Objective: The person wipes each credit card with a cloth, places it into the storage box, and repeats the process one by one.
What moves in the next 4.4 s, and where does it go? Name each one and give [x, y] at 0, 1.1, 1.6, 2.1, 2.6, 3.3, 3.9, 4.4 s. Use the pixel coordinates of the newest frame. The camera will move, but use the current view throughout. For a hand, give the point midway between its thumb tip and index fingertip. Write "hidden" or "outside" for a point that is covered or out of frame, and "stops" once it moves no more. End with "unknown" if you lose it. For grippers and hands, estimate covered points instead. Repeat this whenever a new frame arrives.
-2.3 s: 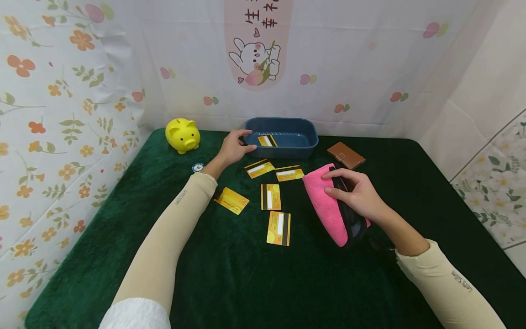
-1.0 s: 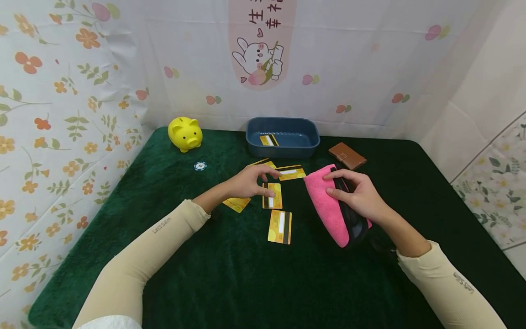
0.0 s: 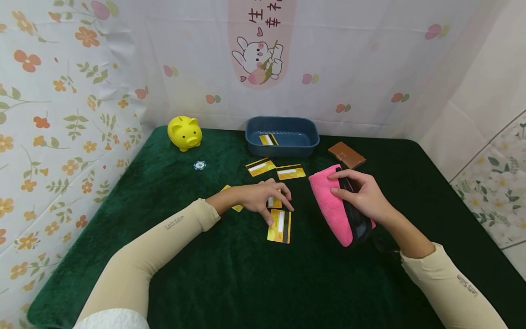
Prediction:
gold credit card: [279, 227] [287, 223] [287, 224] [287, 226] [288, 229] [286, 217] stops
left hand: [286, 219] [288, 215] [287, 215] [286, 215] [284, 217] [280, 206] stops

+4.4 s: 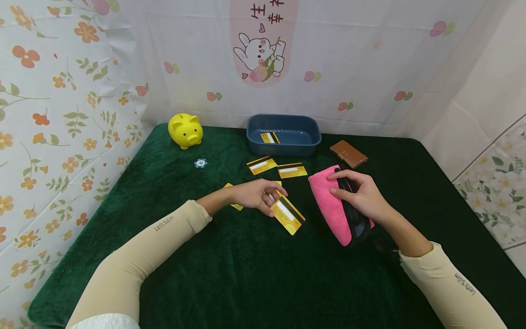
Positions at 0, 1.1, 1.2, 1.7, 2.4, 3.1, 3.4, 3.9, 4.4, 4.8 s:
gold credit card: [288, 215] [288, 217] [287, 217] [287, 214] [294, 191] [299, 175] stops
pink and black cleaning cloth: [338, 205] [336, 206] [336, 206] [336, 206] [332, 204] [333, 202] [337, 195] [336, 195] [333, 194] [330, 193]
left hand: [283, 206] [282, 204] [282, 204] [280, 203] [283, 186] [290, 180] [291, 178] stops
right hand: [335, 184] [334, 184] [333, 185] [333, 185] [332, 181] [334, 179] [341, 174] [342, 173] [339, 173] [333, 172]

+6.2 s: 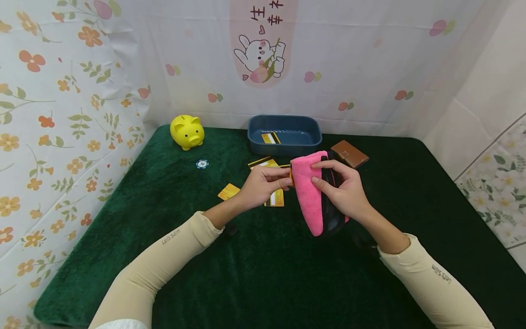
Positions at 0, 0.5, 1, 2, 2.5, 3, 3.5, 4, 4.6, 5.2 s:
gold credit card: [291, 173] [295, 167] [299, 161] [301, 172] [301, 173] [300, 172] [299, 171] [297, 171] [298, 174] [297, 182]
pink and black cleaning cloth: [315, 193] [313, 196] [312, 199] [337, 203] [340, 193] [342, 188] [343, 192] stops
left hand: [296, 176] [294, 174] [290, 170] [292, 173] [290, 175] [288, 173] [287, 168] [285, 168] [284, 172] [282, 174]
right hand: [318, 173] [315, 177] [313, 182] [335, 185] [338, 173] [341, 168] [342, 173] stops

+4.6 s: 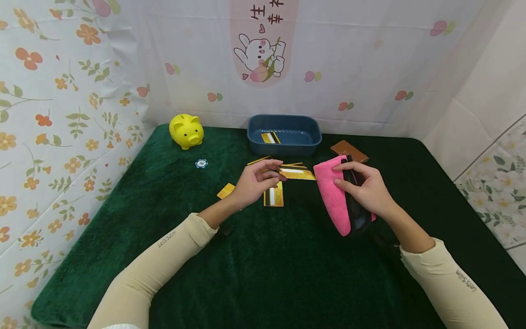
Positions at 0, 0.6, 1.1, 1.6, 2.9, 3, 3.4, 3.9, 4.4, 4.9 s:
pink and black cleaning cloth: [341, 195] [341, 195] [342, 196] [342, 196] [337, 195] [336, 195] [333, 199] [332, 198] [333, 192] [324, 191]
right hand: [340, 175] [339, 176] [339, 176] [340, 176] [337, 175] [336, 176] [333, 180] [334, 179] [334, 173] [325, 172]

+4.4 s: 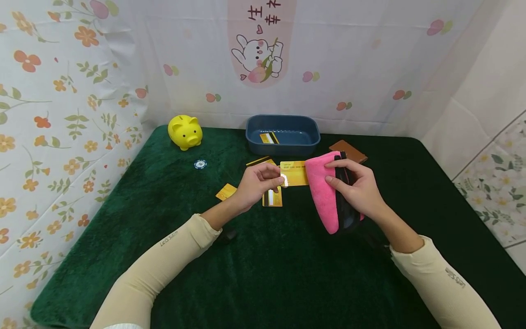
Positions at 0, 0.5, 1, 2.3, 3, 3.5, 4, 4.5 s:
gold credit card: [297, 174] [292, 176] [288, 176] [288, 163] [292, 168] [294, 171] [294, 173] [295, 176]
pink and black cleaning cloth: [330, 192] [322, 191] [315, 191] [307, 196] [308, 203] [322, 203] [328, 199] [330, 193]
right hand: [332, 172] [323, 171] [315, 172] [306, 178] [306, 188] [319, 187] [326, 179] [330, 172]

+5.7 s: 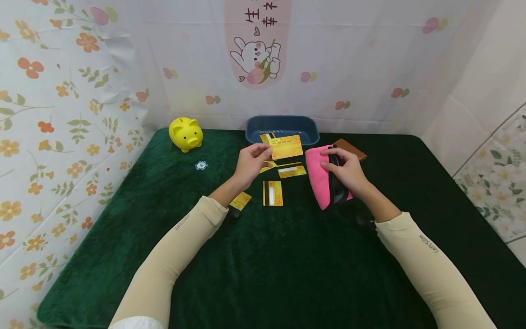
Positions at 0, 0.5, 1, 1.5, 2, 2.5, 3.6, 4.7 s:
gold credit card: [286, 147] [278, 140] [274, 142] [273, 142] [265, 138] stops
pink and black cleaning cloth: [325, 177] [324, 183] [325, 186] [325, 186] [326, 186] [327, 191] [326, 197] [324, 198]
left hand: [274, 149] [270, 141] [265, 139] [262, 140] [266, 145] [272, 157] [276, 181] [277, 181]
right hand: [325, 157] [324, 163] [325, 165] [324, 165] [325, 166] [325, 170] [324, 177] [320, 177]

